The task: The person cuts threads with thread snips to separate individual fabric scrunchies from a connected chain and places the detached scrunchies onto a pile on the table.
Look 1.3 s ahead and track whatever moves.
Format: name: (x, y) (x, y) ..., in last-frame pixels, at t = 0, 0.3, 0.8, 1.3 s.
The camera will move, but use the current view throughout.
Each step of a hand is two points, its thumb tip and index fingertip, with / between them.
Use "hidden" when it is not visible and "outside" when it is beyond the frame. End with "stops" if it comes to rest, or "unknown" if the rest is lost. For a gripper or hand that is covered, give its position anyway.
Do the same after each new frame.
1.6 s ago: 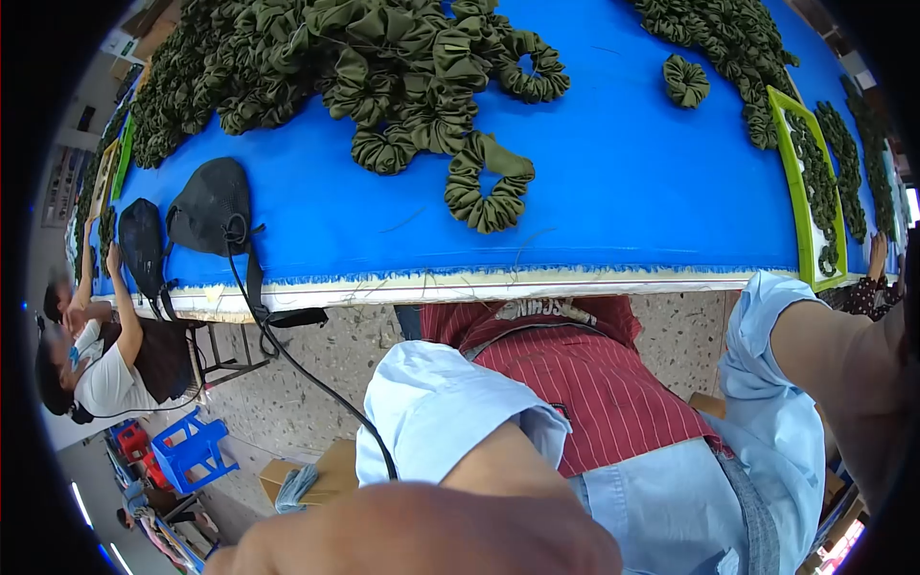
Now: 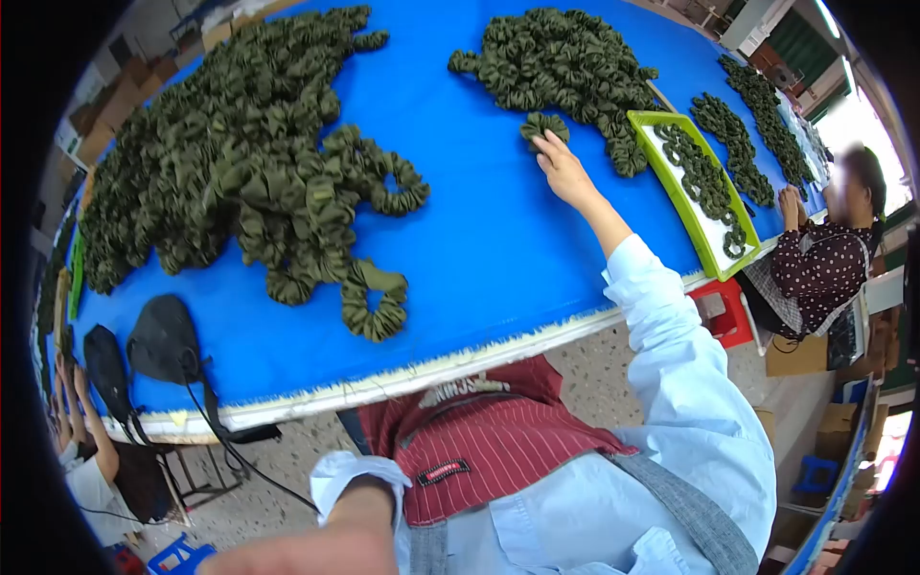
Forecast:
smaller pile of olive green scrunchies: (563, 69) (563, 69) (562, 59) (563, 49)
left hand: outside (369, 394)/(361, 377) (374, 356)/(357, 342) (378, 354)/(362, 339)
right hand: (543, 157)/(540, 140) (594, 162)/(604, 141) (550, 88)/(552, 78) (565, 75)/(565, 72)

